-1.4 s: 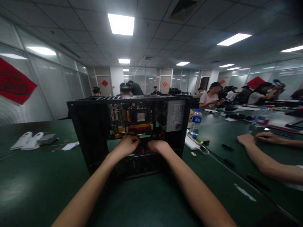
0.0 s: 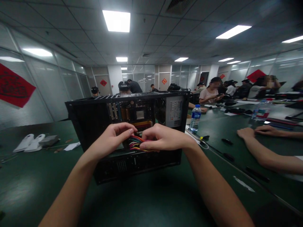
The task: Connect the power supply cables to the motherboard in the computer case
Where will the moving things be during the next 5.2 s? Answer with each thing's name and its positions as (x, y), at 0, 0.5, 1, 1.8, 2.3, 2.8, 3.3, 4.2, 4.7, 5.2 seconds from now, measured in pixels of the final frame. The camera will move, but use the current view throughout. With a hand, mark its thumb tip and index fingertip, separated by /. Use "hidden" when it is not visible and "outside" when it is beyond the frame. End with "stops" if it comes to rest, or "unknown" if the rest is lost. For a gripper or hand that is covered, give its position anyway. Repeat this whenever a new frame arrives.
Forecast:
multicolored power cable bundle with black connector: (136, 141) (142, 137) (144, 139) (140, 140) (138, 140) (141, 137) (139, 140) (142, 137) (142, 136) (140, 140)
left hand: (139, 132)/(141, 133) (140, 148)/(144, 129) (140, 141)/(141, 125) (139, 145)/(142, 125) (139, 144)/(141, 133) (136, 143)/(142, 126) (130, 143)/(135, 128) (133, 132)/(135, 129) (139, 132)/(140, 130) (141, 136)/(142, 135)
right hand: (144, 148)/(151, 150) (142, 140)/(150, 144) (141, 135)/(145, 141) (136, 145)/(142, 148) (135, 146)/(140, 148) (136, 143)/(138, 143) (145, 130)/(136, 124) (150, 127)/(148, 127) (153, 130)/(151, 129) (149, 136)/(149, 134)

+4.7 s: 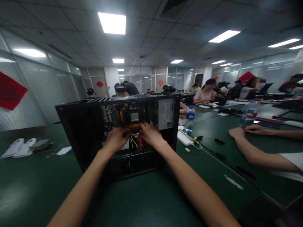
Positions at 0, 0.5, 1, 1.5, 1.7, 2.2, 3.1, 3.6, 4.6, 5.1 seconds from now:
right hand: (148, 132)/(146, 131) (144, 139)/(144, 136) (144, 139)/(145, 137) (144, 140)/(144, 138) (144, 140)/(143, 138) (143, 135)/(141, 136) (142, 137)/(141, 135) (145, 137)/(142, 134) stops

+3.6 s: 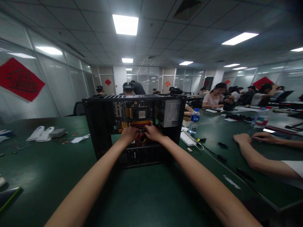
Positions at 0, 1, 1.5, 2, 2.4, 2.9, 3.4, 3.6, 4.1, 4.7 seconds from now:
multicolored power cable bundle with black connector: (141, 136) (141, 136) (141, 137) (140, 135) (140, 140) (140, 140) (141, 139) (141, 140) (143, 142) (141, 141)
left hand: (142, 132)/(143, 133) (143, 132)/(143, 133) (142, 132)/(142, 132) (144, 138)/(143, 135) (142, 140)/(144, 138) (143, 140)/(144, 139) (143, 141)/(143, 143) (144, 141)/(142, 144) (144, 139)/(142, 141) (145, 134)/(144, 138)
right hand: (150, 133)/(147, 130) (151, 132)/(148, 131) (150, 131)/(148, 131) (145, 136)/(143, 136) (143, 139)/(143, 139) (145, 141)/(146, 144) (146, 142)/(146, 145) (146, 142)/(146, 145) (148, 143)/(147, 145) (144, 137)/(144, 140)

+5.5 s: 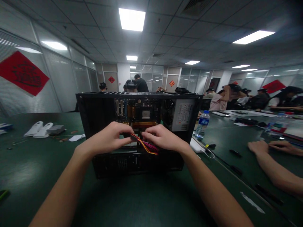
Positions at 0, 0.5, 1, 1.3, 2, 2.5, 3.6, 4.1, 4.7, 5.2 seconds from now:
multicolored power cable bundle with black connector: (144, 143) (143, 140) (146, 134) (147, 136) (156, 137) (157, 136) (155, 135) (154, 132) (152, 135) (153, 143)
left hand: (138, 141)/(139, 141) (143, 141)/(146, 135) (150, 146)/(153, 128) (152, 150)/(156, 126) (150, 136)/(155, 127) (150, 137)/(151, 132) (147, 134)/(150, 120) (146, 135)/(151, 119) (145, 136)/(148, 124) (146, 138)/(149, 124)
right hand: (145, 135)/(150, 143) (140, 152)/(143, 148) (147, 140)/(147, 143) (145, 144)/(150, 143) (153, 128)/(153, 132) (156, 124)/(158, 128) (152, 129)/(156, 126) (150, 133)/(156, 124) (154, 126)/(152, 125) (151, 137)/(144, 136)

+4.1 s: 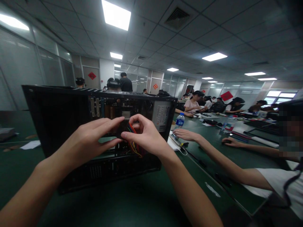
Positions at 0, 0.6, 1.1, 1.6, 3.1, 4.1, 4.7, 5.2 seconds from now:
multicolored power cable bundle with black connector: (130, 136) (129, 139) (131, 147) (129, 144) (127, 141) (125, 143) (123, 143) (122, 143)
left hand: (122, 139)/(128, 121) (122, 140)/(126, 127) (123, 142)/(128, 127) (125, 136)/(129, 131) (126, 133)/(127, 131) (123, 138)/(127, 137) (123, 137)/(124, 139) (123, 136)/(124, 139)
right hand: (124, 137)/(133, 127) (131, 129)/(129, 127) (129, 140)/(121, 139) (129, 134)/(128, 133) (139, 134)/(137, 133) (136, 137)/(136, 135) (135, 139)/(134, 138) (131, 135)/(130, 135)

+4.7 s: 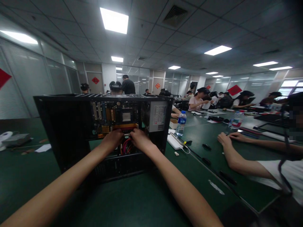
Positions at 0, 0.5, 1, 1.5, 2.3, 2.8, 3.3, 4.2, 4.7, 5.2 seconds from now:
right hand: (137, 139)/(135, 138) (133, 136)/(132, 136) (132, 136)/(130, 136) (132, 137)/(132, 137) (131, 137)/(130, 137) (133, 137)/(131, 136) (136, 137)/(132, 136) (136, 136)/(133, 136) (136, 136)/(133, 135) (127, 139)/(128, 139)

